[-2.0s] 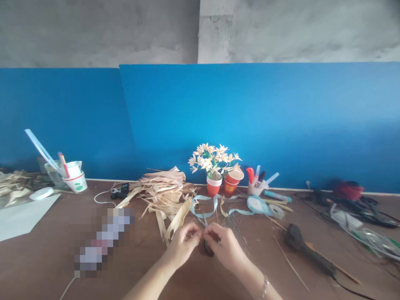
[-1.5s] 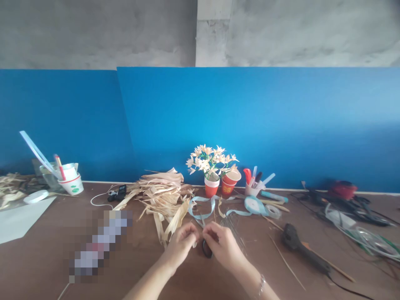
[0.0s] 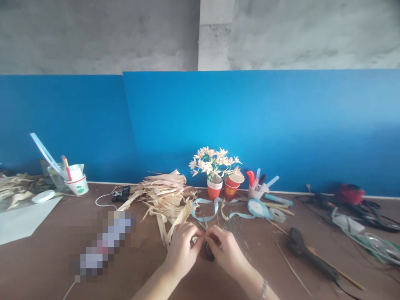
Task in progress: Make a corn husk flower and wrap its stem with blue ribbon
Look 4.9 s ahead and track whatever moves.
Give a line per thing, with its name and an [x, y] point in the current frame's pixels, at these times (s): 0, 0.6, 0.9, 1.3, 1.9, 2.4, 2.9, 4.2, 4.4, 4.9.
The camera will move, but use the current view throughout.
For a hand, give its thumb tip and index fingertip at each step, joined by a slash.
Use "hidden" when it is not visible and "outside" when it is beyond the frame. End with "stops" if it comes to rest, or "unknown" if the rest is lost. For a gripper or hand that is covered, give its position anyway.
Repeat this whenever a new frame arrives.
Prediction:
left hand: [200, 237]/[201, 240] [200, 227]/[201, 233] [199, 228]/[202, 225] [204, 233]/[206, 223] [208, 235]/[209, 246] [210, 235]/[211, 235] [211, 237]/[210, 247] [211, 238]/[211, 249] [210, 238]/[209, 249] [211, 240]/[210, 242]
right hand: [208, 237]/[208, 244] [199, 239]/[202, 244] [205, 230]/[203, 235] [203, 230]/[202, 243] [209, 225]/[211, 237] [207, 229]/[212, 238] [207, 229]/[211, 241] [206, 232]/[215, 241] stops

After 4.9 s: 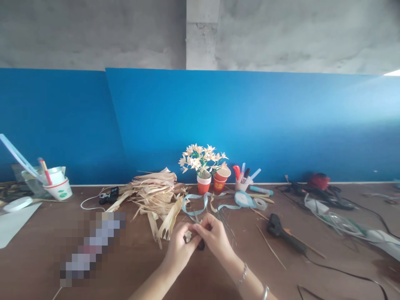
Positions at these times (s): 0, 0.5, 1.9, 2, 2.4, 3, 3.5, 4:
black hot glue gun: [281, 231] [281, 231] [281, 231] [281, 231] [281, 231] [277, 229] [277, 207] [232, 212]
right hand: [195, 224]/[205, 232] [198, 221]/[202, 230] [198, 219]/[206, 230] [198, 218]/[209, 229] [199, 220]/[200, 228] [293, 239]/[288, 232] [263, 209]/[264, 209] [223, 220]/[224, 223]

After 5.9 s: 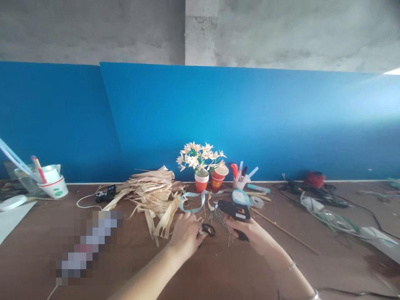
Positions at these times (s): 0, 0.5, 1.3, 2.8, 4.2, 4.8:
black hot glue gun: [236, 214] [236, 216] [211, 213] [209, 206] stops
black-handled scissors: [206, 229] [205, 228] [204, 222] hidden hidden [191, 223]
small corn husk piece: [203, 233] [203, 233] [203, 233] hidden [194, 226] [185, 232]
left hand: [202, 233]/[199, 233] [197, 227]/[198, 234] [198, 226]/[201, 230] [203, 223]/[206, 222] [187, 221]/[189, 227] [189, 215]/[189, 220]
right hand: [227, 221]/[227, 222] [227, 223]/[226, 223] [215, 223]/[212, 217] [215, 217]/[208, 208] [216, 218]/[210, 211] [206, 216]/[207, 215]

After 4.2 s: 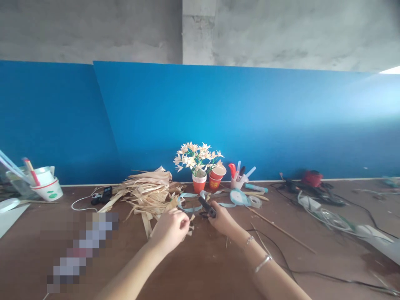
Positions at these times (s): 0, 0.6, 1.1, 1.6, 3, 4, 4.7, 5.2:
black hot glue gun: [208, 208] [207, 207] [210, 210] [211, 210] [211, 215] [213, 221] [205, 228] [205, 228]
thin wire stem with corn husk tip: hidden hidden hidden hidden [195, 221] [189, 215] stops
small corn husk piece: [191, 227] [183, 233] [178, 239] [182, 236] stops
left hand: [184, 222]/[186, 228] [186, 216]/[186, 221] [172, 227]/[173, 231] [126, 297]/outside [188, 221]/[187, 229] [187, 219]/[188, 224] stops
right hand: [213, 219]/[208, 211] [204, 217]/[204, 216] [200, 223]/[202, 219] [201, 221]/[203, 221] [198, 218]/[201, 222] [202, 222]/[205, 229] [198, 230]/[195, 230] [200, 231]/[198, 233]

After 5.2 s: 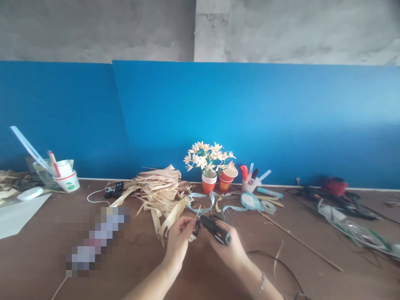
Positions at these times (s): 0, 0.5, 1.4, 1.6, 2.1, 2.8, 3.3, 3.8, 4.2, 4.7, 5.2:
black hot glue gun: [216, 231] [216, 231] [216, 229] [216, 229] [217, 228] [217, 227] [221, 223] [213, 218] [210, 215] [206, 208] [204, 209]
translucent glue stick: [264, 177] [264, 177] [264, 177] [264, 177] [264, 177] [264, 177] [264, 177] [264, 177] [264, 175] [281, 174] [255, 217]
left hand: [197, 219]/[197, 224] [197, 219]/[197, 224] [197, 219]/[196, 224] [196, 219]/[197, 224] [197, 219]/[197, 225] [196, 219]/[195, 224] [211, 237]/[211, 227] [220, 241]/[213, 215] [217, 237]/[210, 219] [211, 231]/[209, 213] [206, 233]/[205, 217]
right hand: [211, 234]/[208, 235] [212, 234]/[208, 236] [209, 233]/[207, 235] [206, 231]/[205, 234] [207, 232]/[210, 239] [205, 231]/[210, 240] [211, 221]/[214, 218] unknown

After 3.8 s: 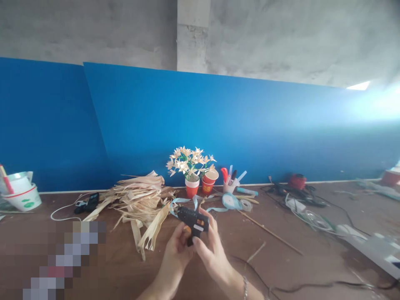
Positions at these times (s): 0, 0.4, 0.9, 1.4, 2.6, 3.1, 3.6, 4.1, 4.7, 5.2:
black hot glue gun: [194, 223] [191, 220] [187, 213] [185, 214] [185, 219] [185, 219] [185, 220] [187, 222] stops
translucent glue stick: [241, 177] [241, 176] [252, 175] [230, 216] [219, 228] [209, 237] [214, 225] [212, 224] [211, 248] [213, 249]
left hand: [200, 245]/[195, 220] [197, 241]/[191, 223] [192, 235]/[191, 218] [187, 238]/[187, 222] [187, 246]/[190, 226] [186, 245]/[191, 229] [185, 249]/[190, 229] [186, 251]/[193, 231] stops

